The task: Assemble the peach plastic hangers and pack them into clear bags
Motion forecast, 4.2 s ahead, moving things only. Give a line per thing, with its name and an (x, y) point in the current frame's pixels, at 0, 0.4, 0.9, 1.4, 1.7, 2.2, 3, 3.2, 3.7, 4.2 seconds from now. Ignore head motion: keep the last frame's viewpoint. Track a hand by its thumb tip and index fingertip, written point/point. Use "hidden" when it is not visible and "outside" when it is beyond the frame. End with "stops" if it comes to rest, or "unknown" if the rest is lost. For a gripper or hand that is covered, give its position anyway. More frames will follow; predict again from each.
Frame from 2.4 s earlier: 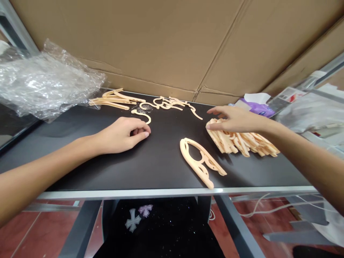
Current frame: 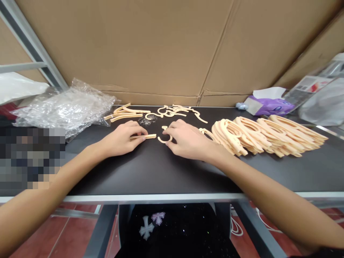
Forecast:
peach hanger hook: (163, 137) (161, 136) (168, 137) (162, 128) (162, 123) (161, 127) (162, 127) (162, 127) (160, 127) (157, 129)
peach hanger arm: (143, 136) (133, 146) (135, 146) (138, 122) (137, 123) (135, 134) (137, 137) (137, 137) (136, 135) (135, 134)
left hand: (146, 137)/(147, 137) (143, 136)/(144, 131) (141, 145)/(124, 147) (148, 124)/(138, 127) (150, 136)/(144, 132) (151, 145)/(145, 141) (153, 147)/(151, 144) (153, 148)/(151, 144) (154, 148)/(153, 143) (152, 146)/(151, 141)
right hand: (168, 140)/(164, 139) (165, 139)/(166, 142) (168, 141)/(168, 139) (165, 130)/(167, 133) (167, 120)/(166, 125) (166, 127)/(165, 130) (159, 136)/(163, 140) (159, 136)/(163, 140) stops

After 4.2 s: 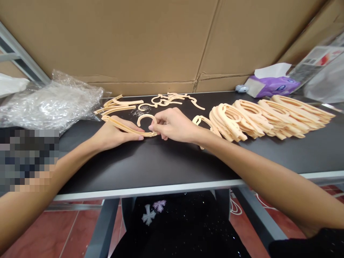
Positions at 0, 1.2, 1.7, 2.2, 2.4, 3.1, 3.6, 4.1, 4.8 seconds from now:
peach hanger hook: (148, 120) (151, 118) (151, 118) (151, 119) (151, 119) (146, 121) (144, 122) (158, 97) (160, 99)
peach hanger arm: (126, 128) (128, 130) (127, 130) (127, 130) (127, 129) (128, 130) (127, 128) (130, 120) (134, 120)
left hand: (145, 139)/(144, 134) (146, 141)/(146, 136) (146, 141)/(147, 136) (145, 141)/(146, 136) (145, 141)/(146, 136) (146, 141)/(147, 136) (147, 139)/(146, 136) (144, 133)/(141, 128) (144, 132)/(145, 133)
right hand: (150, 127)/(157, 134) (144, 128)/(157, 131) (147, 127)/(158, 130) (146, 130)/(157, 132) (144, 131)/(157, 131) (143, 128)/(153, 134) (145, 126)/(149, 134) (155, 105)/(159, 112) (155, 105)/(158, 111)

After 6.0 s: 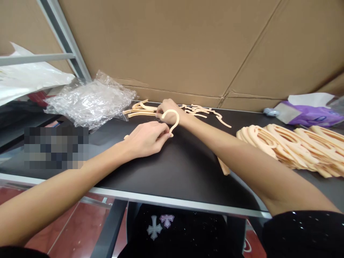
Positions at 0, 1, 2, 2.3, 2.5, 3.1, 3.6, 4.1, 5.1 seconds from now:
peach hanger hook: (172, 118) (183, 123) (177, 131) (179, 129) (180, 129) (183, 119) (169, 124) (176, 128) (160, 101)
peach hanger arm: (145, 136) (151, 134) (156, 135) (152, 135) (152, 133) (149, 134) (149, 137) (147, 140) (131, 124)
peach hanger arm: hidden (199, 122) (213, 119) (214, 122) (215, 123) (211, 123) (211, 122) (209, 122) (172, 136)
left hand: (170, 135)/(166, 138) (174, 134)/(171, 135) (175, 137)/(173, 135) (174, 138)/(172, 138) (174, 138)/(173, 139) (176, 135)/(173, 137) (176, 134)/(174, 138) (178, 138)/(175, 141) (156, 118)/(154, 126)

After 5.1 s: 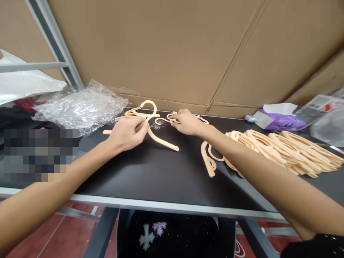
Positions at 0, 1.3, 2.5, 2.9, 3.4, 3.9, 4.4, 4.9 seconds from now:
peach hanger hook: (150, 108) (145, 119) (138, 123) (138, 122) stops
peach hanger arm: (123, 130) (130, 131) (121, 141) (120, 142) (120, 142) (120, 142) (122, 141) (124, 141)
peach hanger arm: (161, 141) (171, 142) (168, 147) stops
peach hanger hook: (162, 120) (194, 113) (186, 128) (168, 123) (164, 127) stops
small peach hanger end piece: hidden hidden hidden hidden (177, 119) (181, 124) (184, 138) (186, 149)
left hand: (146, 124)/(145, 132) (173, 142)/(171, 145) (174, 149)/(174, 153) stops
right hand: (174, 122)/(170, 122) (188, 129)/(187, 131) (182, 138)/(182, 133) (167, 128)/(169, 127) (178, 123)/(176, 124) (184, 126)/(182, 131) (185, 140)/(187, 148) (186, 147)/(192, 156)

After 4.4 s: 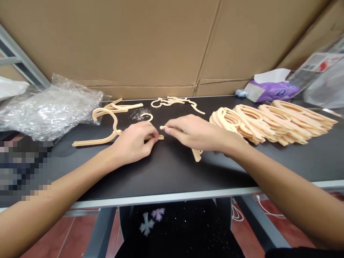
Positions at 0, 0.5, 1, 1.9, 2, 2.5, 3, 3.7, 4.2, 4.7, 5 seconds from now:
peach hanger hook: (107, 117) (109, 117) (109, 116) (105, 119) (107, 119) (109, 116) (113, 112) (111, 115) (106, 116) (110, 130) (110, 134)
peach hanger arm: (95, 142) (97, 141) (93, 147) (94, 142) (96, 141) (98, 138) (100, 136) (100, 135) (94, 144) (88, 154) (86, 161)
small peach hanger end piece: (166, 128) (170, 138) (170, 139) (168, 141) (169, 141) (169, 141) (168, 140) (165, 139) (172, 127) (176, 129) (175, 130)
small peach hanger end piece: (196, 108) (196, 108) (196, 108) (196, 108) (196, 108) (196, 108) (196, 108) (196, 108) (193, 104) (191, 100) (190, 97)
left hand: (155, 137)/(157, 141) (156, 139)/(159, 143) (154, 139)/(158, 144) (155, 140)/(158, 145) (155, 141)/(159, 145) (155, 141)/(159, 144) (158, 140)/(158, 144) (158, 139)/(157, 141) (157, 136)/(162, 140) (159, 136)/(166, 135) (159, 134)/(163, 135)
right hand: (167, 129)/(171, 138) (170, 137)/(178, 145) (169, 137)/(173, 144) (161, 141)/(173, 146) (161, 141)/(173, 147) (166, 141)/(176, 145) (170, 138)/(174, 145) (176, 140)/(174, 147) (176, 111)/(182, 118) unknown

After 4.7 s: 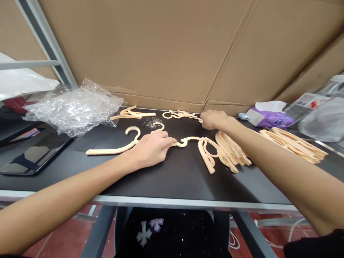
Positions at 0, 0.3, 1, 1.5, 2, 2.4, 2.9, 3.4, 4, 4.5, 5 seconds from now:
peach hanger hook: (134, 133) (133, 136) (133, 136) (130, 126) (145, 121) (147, 120) (146, 123) (145, 124) (145, 123) (146, 123) (147, 121)
peach hanger arm: (111, 151) (108, 157) (110, 157) (105, 158) (125, 139) (128, 147) (129, 147) (129, 148) (129, 148) (130, 147) (131, 145)
peach hanger arm: (162, 144) (162, 145) (159, 143) (158, 142) (170, 133) (175, 129) (175, 128) (175, 128) (175, 128) stops
small peach hanger end piece: (188, 140) (186, 141) (189, 140) (185, 137) (194, 130) (195, 124) (197, 120) (197, 119) (198, 118) (198, 120) (201, 118)
small peach hanger end piece: (201, 116) (200, 114) (110, 101) (110, 108) (112, 127) (108, 149) (105, 156) (106, 156) (105, 156) (110, 152) (111, 150)
left hand: (171, 144)/(177, 145) (172, 143)/(174, 143) (119, 91)/(114, 100) (111, 113)/(113, 117) (115, 130)/(113, 133) (111, 149)/(110, 151) (109, 155)/(113, 152) (111, 156)/(114, 155) (110, 158)/(113, 157) (110, 153)/(111, 156) (112, 150)/(116, 152)

